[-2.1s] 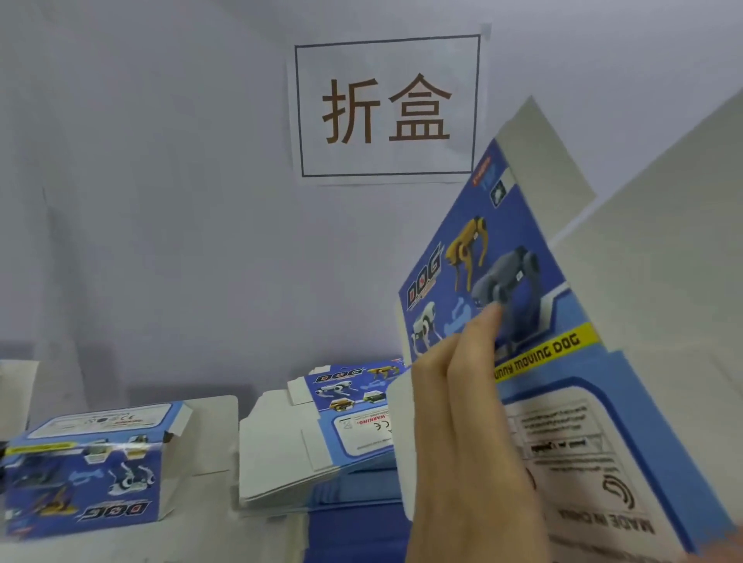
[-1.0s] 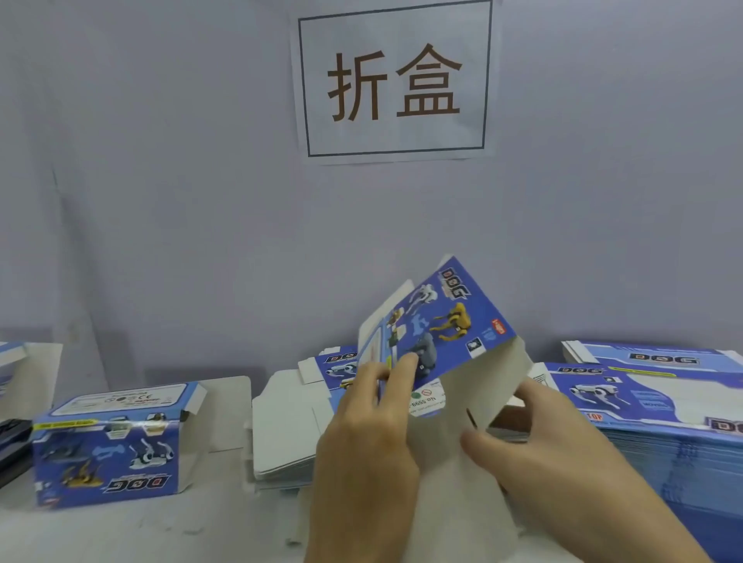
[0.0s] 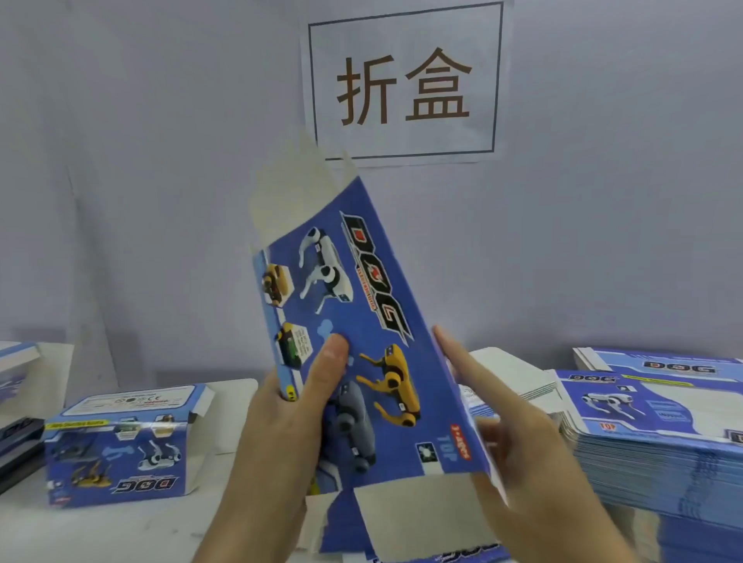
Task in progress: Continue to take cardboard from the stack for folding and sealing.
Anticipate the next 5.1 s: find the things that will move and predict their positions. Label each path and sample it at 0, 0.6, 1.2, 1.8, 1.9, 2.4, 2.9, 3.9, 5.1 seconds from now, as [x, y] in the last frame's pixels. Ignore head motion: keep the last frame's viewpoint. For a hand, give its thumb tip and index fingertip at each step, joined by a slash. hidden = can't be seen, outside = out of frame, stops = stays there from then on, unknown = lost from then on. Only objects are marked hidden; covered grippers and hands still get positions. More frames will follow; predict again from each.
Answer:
blue robot dog toy box: [366, 348] [484, 409] [445, 431] [484, 451] [478, 449] [490, 449] [498, 461] [455, 442] [436, 475]
left hand: [343, 337]/[367, 389] [470, 358]/[383, 291] [358, 293]/[376, 253] [408, 277]/[404, 299] [404, 271]/[403, 271] [415, 289]/[430, 251] [418, 273]/[431, 255] [400, 396]/[353, 290] [357, 380]/[374, 375]
right hand: [379, 449]/[398, 339] [502, 262]/[551, 176] [460, 300]/[483, 253] [482, 278]/[472, 283] [477, 276]/[470, 270] [499, 303]/[484, 269] [495, 287]/[478, 262] [504, 361]/[540, 270] [487, 371]/[462, 384]

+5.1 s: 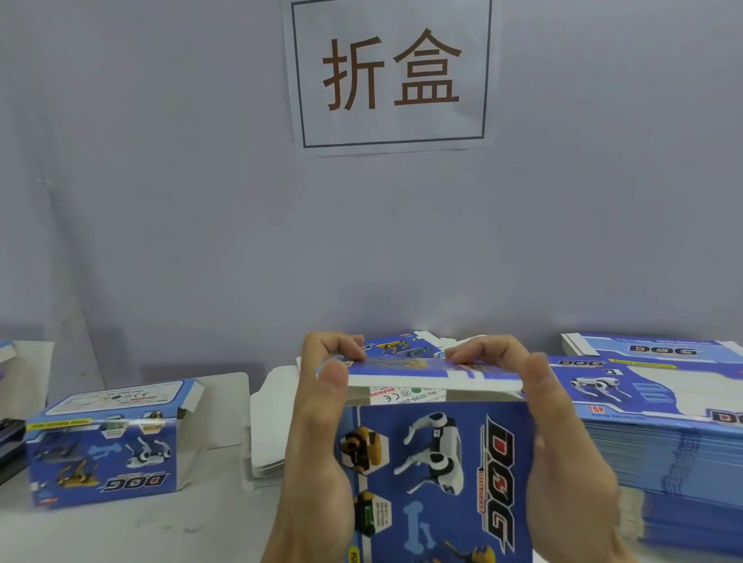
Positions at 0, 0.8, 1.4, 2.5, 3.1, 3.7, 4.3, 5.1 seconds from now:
blue robot dog toy box: [432, 464] [428, 466] [433, 467] [424, 468] [438, 467] [439, 466] [446, 495] [355, 282]
left hand: [351, 372]/[368, 367] [362, 372]/[379, 358] [378, 374]/[389, 356] [383, 361]/[365, 347] [367, 373]/[387, 363] [415, 408]/[401, 366] [415, 390]/[423, 387] [288, 336]/[291, 319]
right hand: [481, 360]/[456, 373] [489, 375]/[455, 361] [456, 377]/[459, 364] [478, 374]/[452, 358] [491, 373]/[465, 375] [496, 383]/[471, 394] [492, 387]/[471, 386] [496, 330]/[496, 324]

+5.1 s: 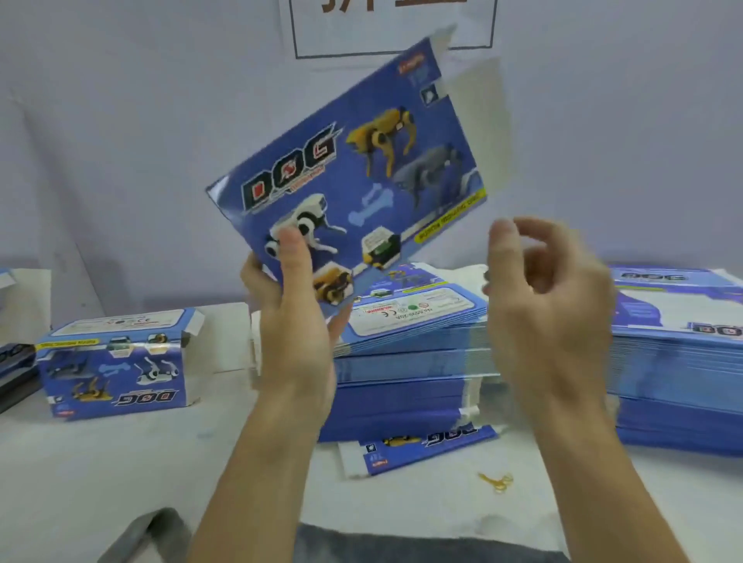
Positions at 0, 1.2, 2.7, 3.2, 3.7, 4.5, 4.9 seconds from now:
blue robot dog toy box: [354, 180] [428, 373] [428, 442] [442, 446] [434, 453] [57, 144] [50, 390]
left hand: [288, 229]/[289, 223] [363, 241]/[391, 268] [363, 306]/[378, 336] [393, 289]/[402, 258] [392, 292]/[401, 293] [174, 231]/[172, 232] [388, 336]/[373, 314]
right hand: [497, 216]/[497, 218] [451, 289]/[444, 244] [462, 309]/[439, 328] [473, 291]/[467, 259] [461, 287]/[468, 284] [588, 289]/[583, 240] [498, 322]/[471, 315]

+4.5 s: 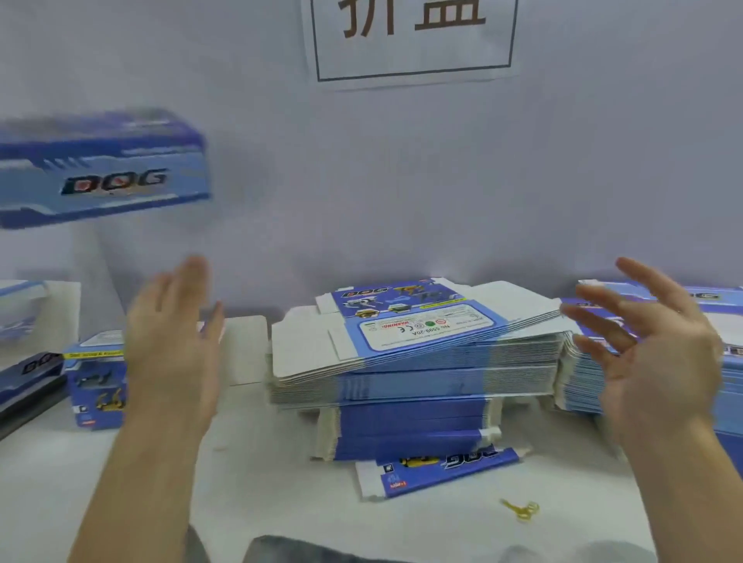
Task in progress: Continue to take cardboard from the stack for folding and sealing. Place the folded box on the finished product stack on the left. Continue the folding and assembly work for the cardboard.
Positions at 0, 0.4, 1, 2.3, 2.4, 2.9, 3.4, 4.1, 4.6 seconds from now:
blue robot dog toy box: [102, 168] [82, 402] stops
blue robot dog toy box: [406, 316] [406, 316] [407, 317] [413, 322] [415, 322] [415, 321] [427, 295] [395, 147] [458, 223]
left hand: [202, 248]/[199, 248] [407, 353]/[391, 330] [414, 361]/[396, 353] [411, 376]/[395, 335] [409, 379]/[398, 336] [410, 378]/[411, 317] [359, 333]/[393, 291] [352, 240]/[372, 260] [373, 292]/[389, 284]
right hand: [616, 308]/[610, 258] [520, 340]/[492, 333] [456, 332]/[465, 336] [451, 359]/[480, 346] [451, 360]/[480, 346] [451, 360]/[475, 345] [451, 360]/[480, 343] [436, 357]/[433, 376] [600, 295]/[546, 275]

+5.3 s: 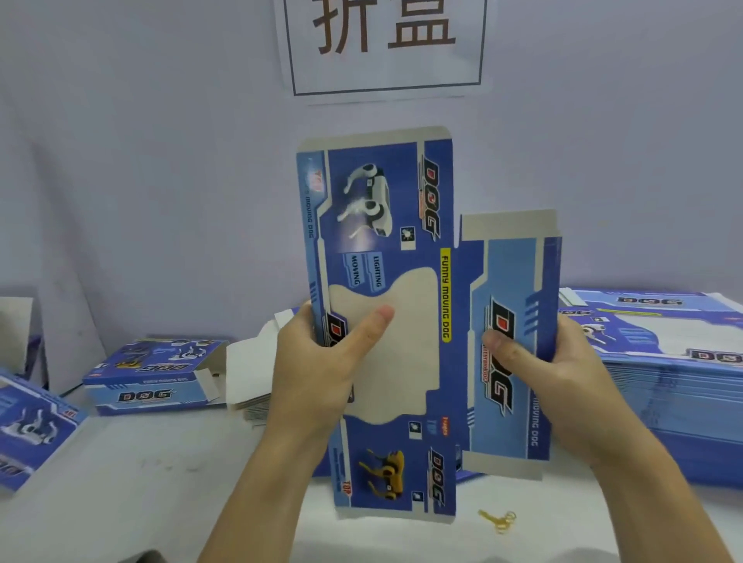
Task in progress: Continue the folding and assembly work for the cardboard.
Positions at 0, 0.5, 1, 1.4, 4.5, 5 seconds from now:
blue robot dog toy box: [420, 331] [507, 207] [394, 290] [403, 256] [413, 341] [425, 339]
left hand: [386, 310]/[367, 288] [432, 286]/[337, 212] [391, 268]/[388, 270] [402, 300]/[419, 272] [327, 298]/[361, 280] [367, 270]/[387, 241]
right hand: [495, 336]/[496, 311] [562, 272]/[555, 257] [457, 360]/[418, 293] [399, 341]/[442, 227] [511, 344]/[464, 215] [466, 295]/[454, 272]

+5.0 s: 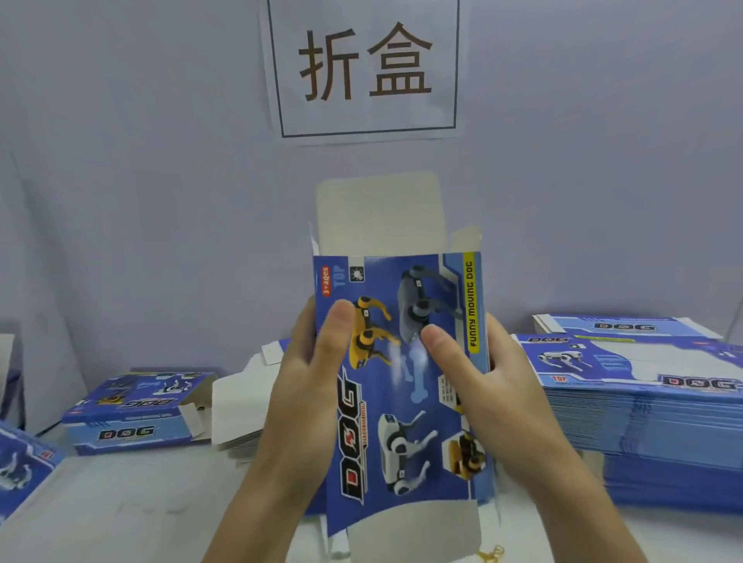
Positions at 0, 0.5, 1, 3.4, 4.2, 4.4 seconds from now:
blue robot dog toy box: [403, 377] [396, 407] [392, 413] [411, 468] [369, 485] [369, 486]
left hand: [345, 316]/[366, 283] [374, 331]/[378, 333] [335, 321]/[307, 263] [317, 326]/[354, 352] [341, 375]/[348, 344] [340, 373]/[345, 343]
right hand: [440, 335]/[431, 310] [428, 363]/[435, 319] [429, 331]/[459, 266] [420, 362]/[403, 388] [416, 372]/[408, 341] [416, 371]/[409, 339]

